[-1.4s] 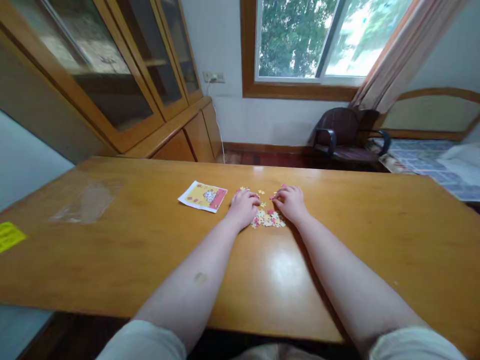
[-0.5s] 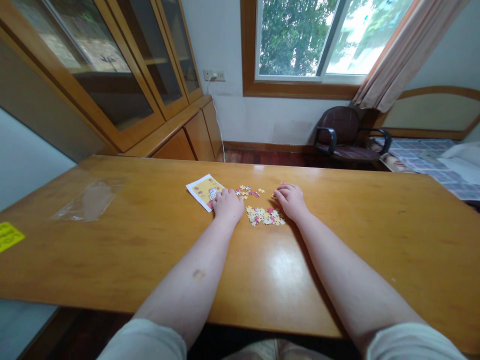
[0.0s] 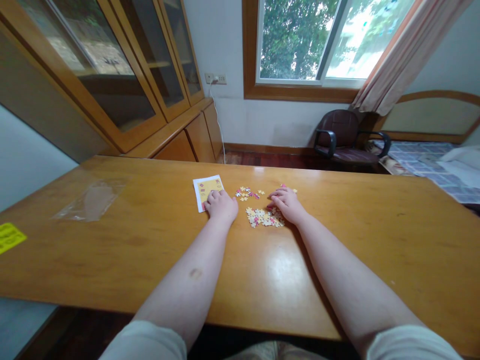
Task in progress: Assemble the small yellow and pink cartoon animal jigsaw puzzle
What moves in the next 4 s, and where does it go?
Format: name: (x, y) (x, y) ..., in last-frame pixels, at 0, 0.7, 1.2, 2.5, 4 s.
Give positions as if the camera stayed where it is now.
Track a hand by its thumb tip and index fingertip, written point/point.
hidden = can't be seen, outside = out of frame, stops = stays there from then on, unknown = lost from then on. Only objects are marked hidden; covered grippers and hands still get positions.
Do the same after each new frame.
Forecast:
left hand: (233, 198)/(223, 194) (236, 194)/(227, 186) (246, 194)/(251, 191) (250, 196)/(255, 196) (262, 215)/(262, 213)
right hand: (272, 197)/(268, 207) (278, 191)/(273, 200) (276, 212)/(270, 211) (273, 210)/(269, 208) (277, 197)/(279, 197)

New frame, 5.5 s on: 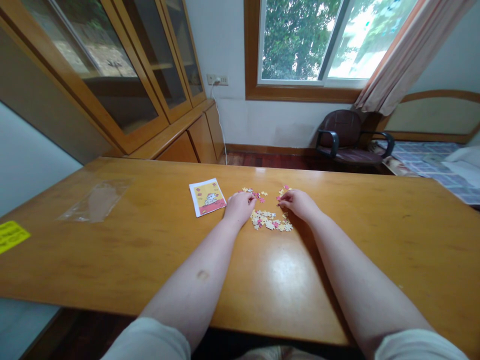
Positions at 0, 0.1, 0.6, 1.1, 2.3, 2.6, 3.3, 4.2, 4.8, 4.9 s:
left hand: (253, 200)/(254, 202) (253, 199)/(254, 202) (253, 200)/(254, 202) (253, 199)/(254, 202) (262, 210)/(267, 204) (260, 206)/(263, 204) (265, 214)/(267, 212) (253, 203)/(259, 204) (251, 205)/(259, 208) (253, 207)/(261, 209)
right hand: (281, 204)/(282, 204) (283, 205)/(286, 204) (286, 213)/(292, 211) (287, 217)/(292, 214) (286, 222)/(287, 218) (289, 218)/(288, 214) (277, 212)/(273, 213) (270, 207)/(270, 208) (271, 207)/(265, 205) (270, 209)/(264, 209)

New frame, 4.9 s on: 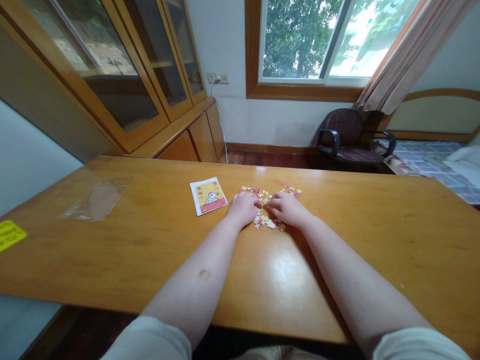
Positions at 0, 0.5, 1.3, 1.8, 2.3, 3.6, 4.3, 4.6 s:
left hand: (254, 206)/(261, 208) (260, 208)/(261, 208) (250, 202)/(256, 204) (256, 211)/(260, 208) (261, 211)/(264, 208) (251, 200)/(254, 199) (257, 206)/(264, 208) (253, 204)/(260, 205)

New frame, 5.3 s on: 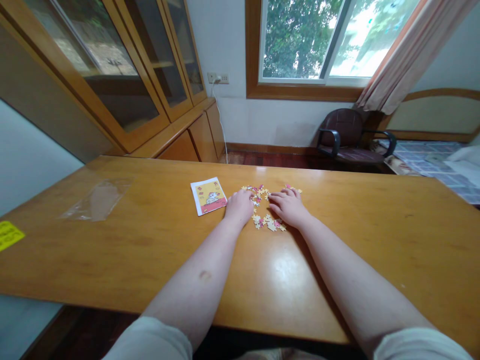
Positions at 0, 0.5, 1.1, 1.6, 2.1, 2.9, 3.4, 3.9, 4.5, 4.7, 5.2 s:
left hand: (249, 200)/(254, 197) (253, 204)/(260, 205) (257, 206)/(265, 205) stops
right hand: (270, 204)/(267, 199) (274, 203)/(268, 201) (273, 209)/(268, 207) (270, 208)/(271, 207) (273, 213)/(264, 217) (281, 220)/(277, 219) (278, 210)/(276, 211) (284, 201)/(281, 201) (287, 231)/(284, 227) (287, 223)/(284, 221) (289, 206)/(288, 205)

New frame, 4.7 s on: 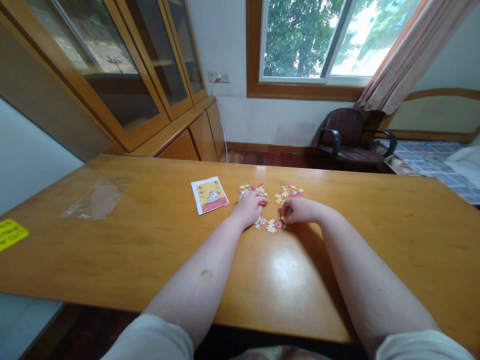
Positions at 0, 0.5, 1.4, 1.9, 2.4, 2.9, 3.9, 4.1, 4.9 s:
left hand: (260, 204)/(268, 205) (259, 205)/(268, 205) (260, 205)/(269, 205) (260, 205)/(269, 205) (264, 213)/(274, 217) (259, 203)/(265, 204) (256, 200)/(263, 197) stops
right hand: (287, 223)/(284, 220) (290, 206)/(289, 205) (287, 214)/(288, 214) (282, 221)/(281, 218) (286, 206)/(282, 207) (276, 225)/(271, 222) (281, 205)/(279, 208) (273, 211)/(273, 211) (285, 208)/(288, 209)

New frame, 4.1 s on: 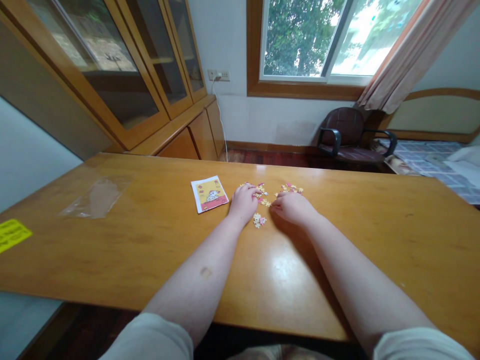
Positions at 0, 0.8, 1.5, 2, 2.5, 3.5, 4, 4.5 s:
yellow jigsaw piece: hidden (262, 216) (268, 211) (275, 205) hidden hidden hidden hidden
left hand: (253, 198)/(261, 195) (253, 198)/(261, 195) (254, 198)/(262, 196) (257, 203)/(265, 205) (250, 197)/(257, 196) (249, 199)/(259, 200) (252, 203)/(257, 207) (245, 199)/(253, 198)
right hand: (273, 210)/(273, 210) (285, 207)/(288, 208) (268, 211)/(269, 213) (279, 206)/(279, 207) (258, 218)/(257, 217) (270, 208)/(271, 209) (261, 223)/(258, 225) (259, 232)/(257, 226)

